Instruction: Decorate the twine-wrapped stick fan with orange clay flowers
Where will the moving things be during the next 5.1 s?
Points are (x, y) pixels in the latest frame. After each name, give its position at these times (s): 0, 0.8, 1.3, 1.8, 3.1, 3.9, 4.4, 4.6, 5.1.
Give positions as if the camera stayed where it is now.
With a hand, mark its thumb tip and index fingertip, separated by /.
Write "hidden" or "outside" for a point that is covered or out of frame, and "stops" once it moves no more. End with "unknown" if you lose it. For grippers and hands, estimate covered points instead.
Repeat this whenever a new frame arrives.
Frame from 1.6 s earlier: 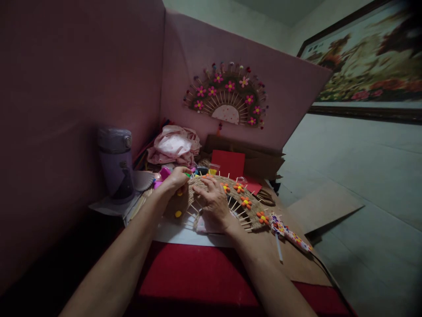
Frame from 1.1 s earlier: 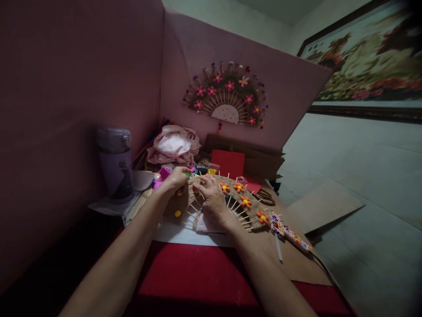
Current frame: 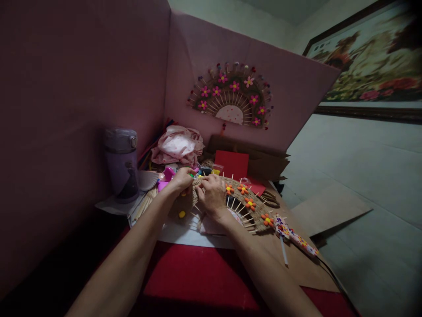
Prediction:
left hand: (193, 182)/(196, 174) (193, 182)/(197, 175) (194, 182)/(197, 174) (193, 182)/(197, 174) (194, 183)/(198, 174) (219, 189)/(218, 180) (220, 191)/(214, 189) (220, 190)/(214, 187) (219, 192)/(214, 191)
right hand: (197, 186)/(198, 188) (201, 182)/(199, 181) (199, 190)/(197, 185) (201, 191)/(199, 186) (209, 194)/(205, 190) (215, 194)/(216, 185) (217, 194)/(214, 192) stops

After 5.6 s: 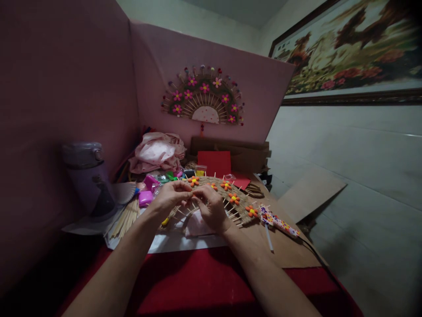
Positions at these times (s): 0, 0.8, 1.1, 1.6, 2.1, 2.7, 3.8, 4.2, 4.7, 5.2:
small lump of orange clay: (193, 194) (191, 192) (185, 184) hidden hidden hidden hidden hidden hidden hidden
left hand: (196, 194)/(192, 192) (193, 194)/(190, 190) (186, 183)/(188, 179) (196, 186)/(193, 195) (197, 187)/(191, 198) (199, 193)/(194, 197) (197, 188)/(191, 197) stops
right hand: (195, 197)/(193, 196) (193, 196)/(193, 198) (202, 185)/(200, 187) (197, 190)/(198, 190) stops

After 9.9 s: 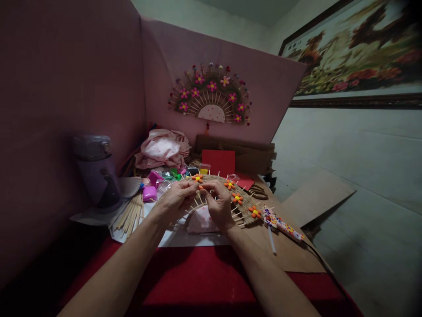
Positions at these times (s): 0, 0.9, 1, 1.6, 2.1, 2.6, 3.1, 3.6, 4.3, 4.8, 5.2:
orange clay petal: (201, 188) (202, 187) (201, 188) (200, 188) (195, 180) (190, 188) stops
left hand: (201, 185)/(194, 194) (203, 187)/(196, 193) (201, 185)/(197, 192) (201, 184)/(192, 195) (170, 171)/(172, 173) (169, 179)/(174, 177) (171, 181)/(176, 178) stops
right hand: (203, 189)/(201, 189) (203, 187)/(203, 185) (202, 188)/(202, 188) (202, 189)/(201, 190) (197, 184)/(195, 186) (191, 188)/(190, 190) (191, 188)/(190, 191) (196, 190)/(190, 186) stops

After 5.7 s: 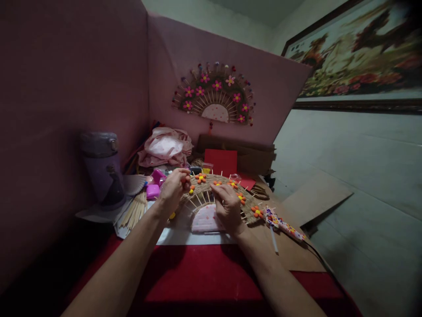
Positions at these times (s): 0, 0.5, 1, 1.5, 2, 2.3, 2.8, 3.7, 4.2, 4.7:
left hand: (187, 176)/(190, 172) (213, 189)/(216, 179) (215, 190)/(210, 190) (212, 196)/(212, 195) (212, 196)/(211, 194) (212, 197)/(210, 193) (211, 189)/(211, 187) (205, 187)/(202, 187) (211, 187)/(203, 195) (201, 187)/(201, 186)
right hand: (215, 193)/(208, 184) (211, 195)/(210, 191) (212, 195)/(209, 192) (212, 195)/(209, 194) (211, 196)/(209, 195) (209, 199)/(209, 200) (218, 190)/(216, 188) (213, 193)/(212, 194) stops

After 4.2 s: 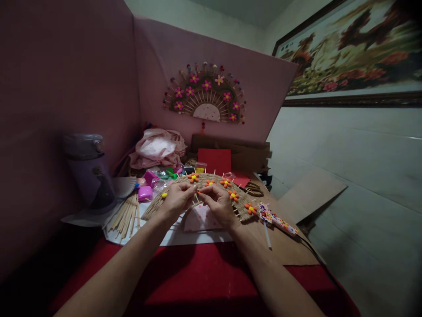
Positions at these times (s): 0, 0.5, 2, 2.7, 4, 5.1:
left hand: (201, 185)/(193, 195) (192, 186)/(192, 185) (203, 189)/(196, 198) stops

